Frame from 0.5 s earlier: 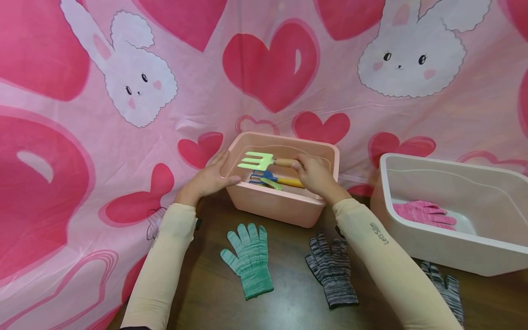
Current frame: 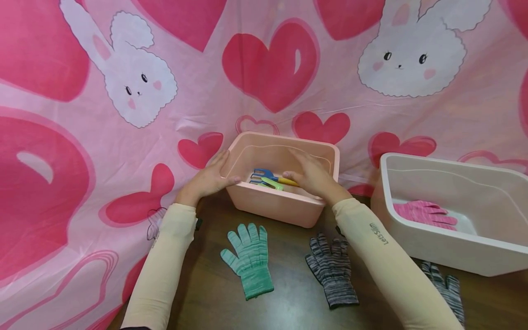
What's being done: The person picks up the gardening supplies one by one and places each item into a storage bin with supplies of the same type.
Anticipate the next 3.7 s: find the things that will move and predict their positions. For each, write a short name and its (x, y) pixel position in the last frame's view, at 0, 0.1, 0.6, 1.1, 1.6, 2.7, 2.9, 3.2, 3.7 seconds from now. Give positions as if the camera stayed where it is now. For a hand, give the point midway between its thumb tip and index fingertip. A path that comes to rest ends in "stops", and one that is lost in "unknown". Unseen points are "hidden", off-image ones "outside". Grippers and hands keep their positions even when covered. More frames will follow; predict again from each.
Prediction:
right hand: (286, 162) (285, 162) (286, 169) (301, 175) (318, 187) (345, 227) (348, 236) (360, 244) (385, 258)

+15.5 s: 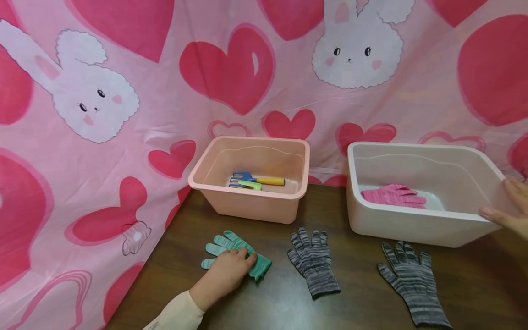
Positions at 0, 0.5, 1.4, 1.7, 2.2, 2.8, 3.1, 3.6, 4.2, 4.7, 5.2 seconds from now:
green knit glove: (238, 255) (246, 244) (252, 244) (261, 242) (277, 239) (305, 225) (323, 212) (346, 190) (371, 170) (381, 159) (393, 154)
left hand: (249, 265) (250, 254) (254, 237) (263, 234) (278, 231) (307, 217) (323, 206) (349, 179) (372, 156) (383, 145) (399, 139)

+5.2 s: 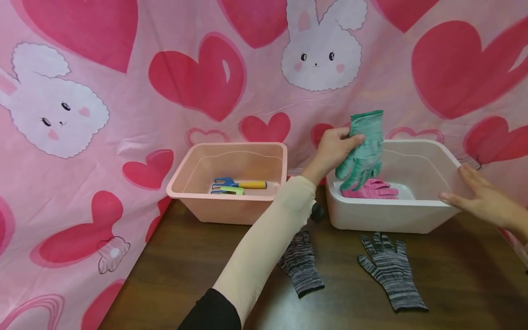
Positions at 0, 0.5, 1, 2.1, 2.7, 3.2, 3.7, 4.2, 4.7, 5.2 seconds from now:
green knit glove: (363, 150) (357, 169) (345, 188) stops
gray and black striped glove: (299, 262) (299, 262) (299, 262) (299, 262) (299, 262) (299, 260) (300, 255) (298, 253) (303, 246) (311, 238)
left hand: (366, 136) (352, 140) (343, 144) (323, 235) (294, 281) (298, 285) (306, 278) (308, 274) (305, 263) (308, 249)

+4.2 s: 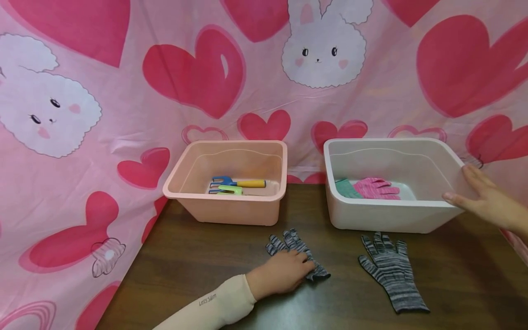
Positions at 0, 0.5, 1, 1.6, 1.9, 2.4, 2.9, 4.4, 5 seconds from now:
gray and black striped glove: (299, 255) (304, 248) (312, 240) (316, 240) (320, 241) (327, 238) (339, 228) (370, 185) (376, 171)
left hand: (308, 276) (305, 265) (308, 250) (314, 245) (313, 243) (328, 227) (338, 214) (366, 168) (367, 155)

